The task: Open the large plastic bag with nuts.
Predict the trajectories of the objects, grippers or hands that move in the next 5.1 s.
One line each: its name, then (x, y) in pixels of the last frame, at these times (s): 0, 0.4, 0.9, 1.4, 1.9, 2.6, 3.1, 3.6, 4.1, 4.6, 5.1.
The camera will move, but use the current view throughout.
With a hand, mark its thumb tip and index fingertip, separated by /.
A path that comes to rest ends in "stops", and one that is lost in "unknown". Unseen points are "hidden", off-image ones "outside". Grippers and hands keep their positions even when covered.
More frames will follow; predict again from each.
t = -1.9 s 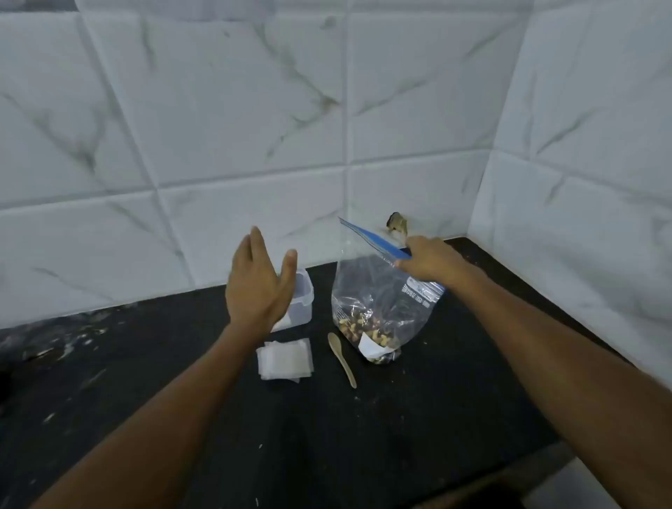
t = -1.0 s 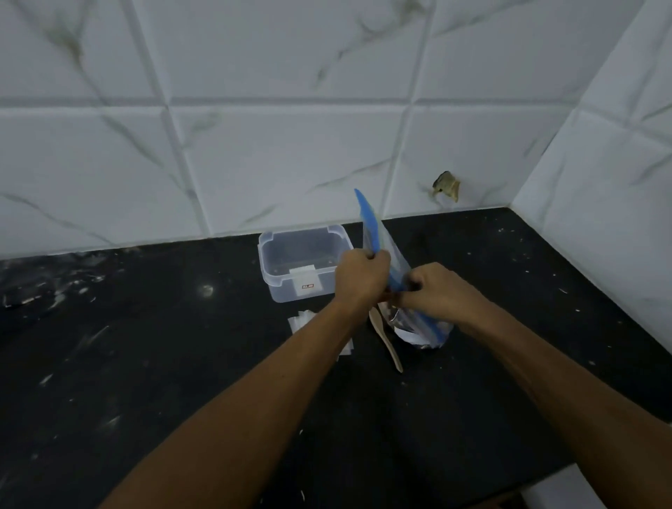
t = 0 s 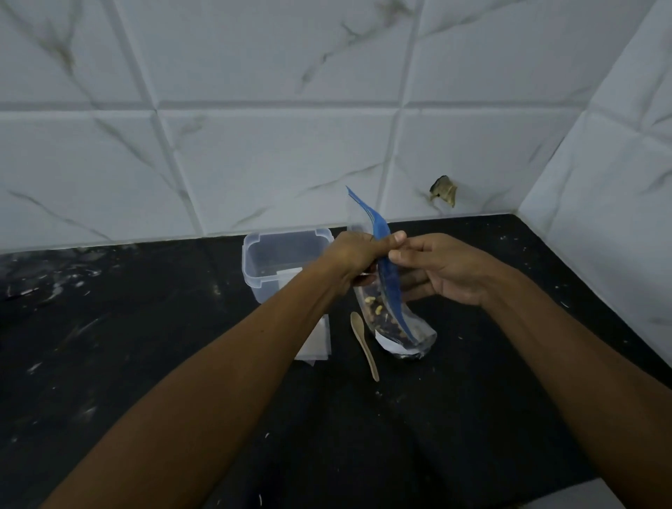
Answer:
large zip bag of nuts with blue seal: (388, 297) (403, 293) (405, 287) (413, 289) (401, 282) (407, 313) (430, 308) (420, 313) (432, 331) (428, 323) (421, 328)
left hand: (404, 231)/(385, 255) (407, 241)/(393, 253) (395, 242)/(399, 248) (390, 247)/(387, 255) (373, 230)/(378, 252) (369, 258)/(397, 263) (396, 279)/(368, 276) (382, 293)/(379, 282) (436, 294)/(418, 286) (393, 289)/(402, 287) (391, 305)/(401, 299)
right hand: (388, 256)/(378, 259) (411, 254)/(415, 254) (419, 248)/(412, 250) (445, 237)/(446, 242) (431, 234)/(423, 247) (432, 282)/(444, 292) (465, 259)/(458, 264) (474, 287)/(471, 283) (449, 272)/(437, 281) (445, 303)/(485, 280) (431, 304)/(438, 312)

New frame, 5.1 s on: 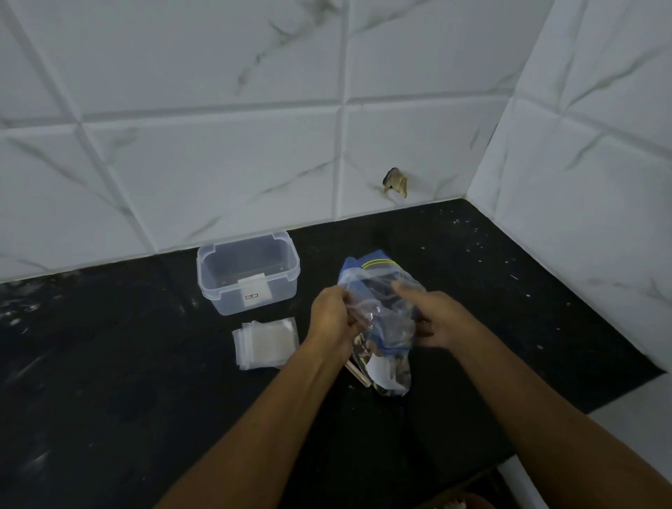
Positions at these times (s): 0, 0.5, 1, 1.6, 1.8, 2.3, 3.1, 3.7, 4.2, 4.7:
large zip bag of nuts with blue seal: (382, 318) (373, 315) (381, 322) (371, 337) (373, 336) (365, 323) (371, 341) (371, 333) stops
left hand: (351, 300)/(359, 292) (325, 309)/(339, 303) (359, 296)/(356, 265) (323, 275)/(342, 291) (326, 285)/(339, 303) (329, 311)/(329, 310) (325, 308)/(304, 321) (336, 340)/(335, 331) (327, 317)/(329, 327) (339, 313)/(345, 318)
right hand: (390, 293)/(398, 300) (416, 297)/(401, 296) (406, 277)/(402, 288) (396, 283)/(385, 302) (404, 281)/(388, 299) (374, 280)/(384, 273) (396, 301)/(386, 305) (389, 292)/(382, 300) (396, 304)/(400, 308) (408, 303)/(397, 311)

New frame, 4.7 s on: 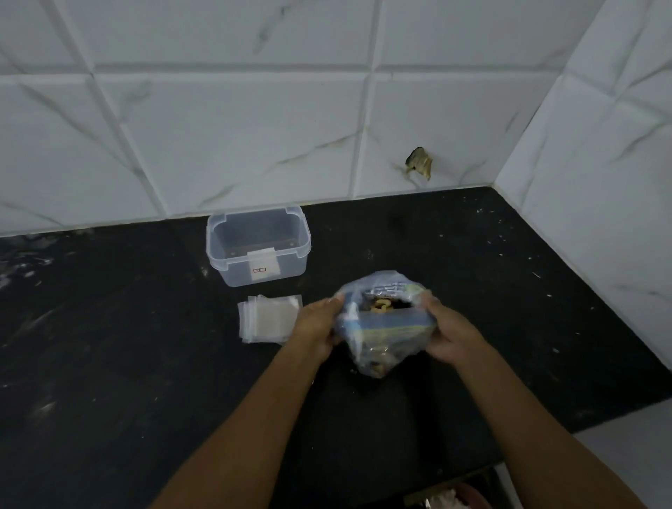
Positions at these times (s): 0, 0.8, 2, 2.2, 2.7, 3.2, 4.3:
large zip bag of nuts with blue seal: (383, 322) (384, 345) (385, 345) (383, 336) (385, 343) (388, 337) (388, 343)
left hand: (347, 296)/(353, 301) (357, 295)/(361, 300) (350, 347)/(349, 347) (346, 334)/(352, 331) (374, 346)/(360, 362) (351, 354)/(351, 350) (344, 300)/(342, 311)
right hand: (421, 292)/(407, 299) (410, 329)/(417, 316) (409, 298)/(399, 303) (423, 296)/(405, 305) (393, 298)/(397, 306) (427, 310)/(426, 312) (406, 298)/(406, 311)

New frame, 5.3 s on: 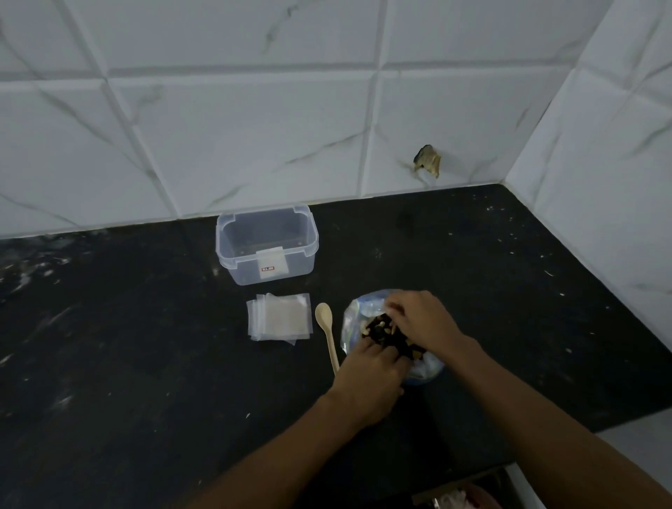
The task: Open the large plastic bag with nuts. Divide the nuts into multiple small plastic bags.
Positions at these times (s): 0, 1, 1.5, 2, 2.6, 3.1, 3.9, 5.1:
large zip bag of nuts with blue seal: (391, 336) (397, 332) (397, 330) (394, 327) (403, 326) stops
small wooden spoon: (330, 338) (330, 338) (330, 338) (330, 338) (303, 330) (308, 327) (299, 329) (321, 358)
small clear plastic bag: hidden hidden hidden hidden (281, 315) (272, 311) (271, 312) (295, 326)
left hand: (398, 393)/(401, 367) (383, 337)/(378, 330) (368, 353)/(364, 332) (362, 321)/(368, 318) (270, 309)/(252, 318) (253, 313)/(249, 314) (258, 315)/(258, 323) (312, 367)/(300, 285)
right hand: (392, 304)/(389, 310) (406, 332)/(400, 325) (405, 344)/(400, 311) (415, 340)/(421, 308) (315, 357)/(312, 347) (326, 360)/(321, 347) (306, 324)/(307, 323) (306, 315)/(300, 317)

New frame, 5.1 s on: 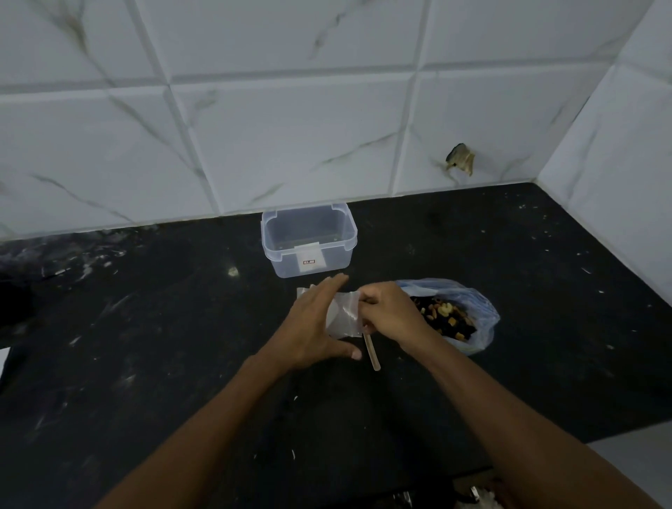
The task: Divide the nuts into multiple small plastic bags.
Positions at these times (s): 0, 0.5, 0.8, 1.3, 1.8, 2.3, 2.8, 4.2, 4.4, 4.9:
small clear plastic bag: (342, 314) (358, 303) (360, 300) (358, 293) (365, 294) (364, 299) (352, 289) (357, 295) (359, 299) (362, 302)
left hand: (360, 352)/(346, 276) (355, 316)/(360, 301) (341, 298)/(349, 301) (338, 297)/(345, 300) (377, 347)/(354, 253) (387, 319)/(372, 270) (376, 308)/(353, 262) (377, 311)/(364, 276) (382, 311)/(371, 280) (383, 312)/(373, 284)
right hand: (352, 304)/(347, 305) (358, 300)/(353, 292) (364, 295)/(359, 287) (372, 292)/(369, 284) (381, 294)/(375, 291) (369, 288)/(372, 291) (362, 280)/(360, 279) (349, 314)/(341, 300) (350, 310)/(342, 302) (353, 308)/(339, 306)

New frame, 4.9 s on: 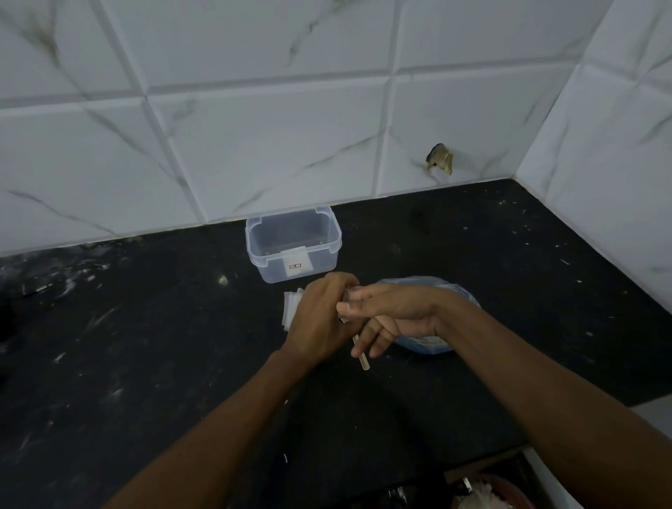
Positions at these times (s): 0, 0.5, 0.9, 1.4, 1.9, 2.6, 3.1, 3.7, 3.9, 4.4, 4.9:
small wooden spoon: (360, 352) (360, 352) (360, 352) (360, 352) (354, 325) (461, 303) (455, 305) (451, 321) (436, 309) (427, 314) (417, 314)
small clear plastic bag: (345, 302) (348, 299) (355, 304) (342, 298) (324, 295) (389, 300) (394, 304) (390, 308) (388, 311) (376, 314) (366, 308)
left hand: (368, 312)/(357, 284) (369, 309)/(353, 271) (376, 318)/(356, 281) (362, 311)/(341, 272) (342, 306)/(321, 275) (404, 317)/(387, 278) (409, 319)/(394, 278) (405, 324)/(388, 285) (402, 328)/(389, 290) (393, 328)/(376, 295) (379, 316)/(367, 290)
right hand: (335, 309)/(323, 308) (352, 291)/(355, 283) (361, 298)/(363, 302) (347, 279)/(352, 301) (355, 345)/(363, 339) (468, 329)/(474, 325) (456, 308)/(460, 311) (457, 314)/(463, 323) (439, 301)/(440, 305) (432, 315)/(429, 317) (423, 308)/(425, 318)

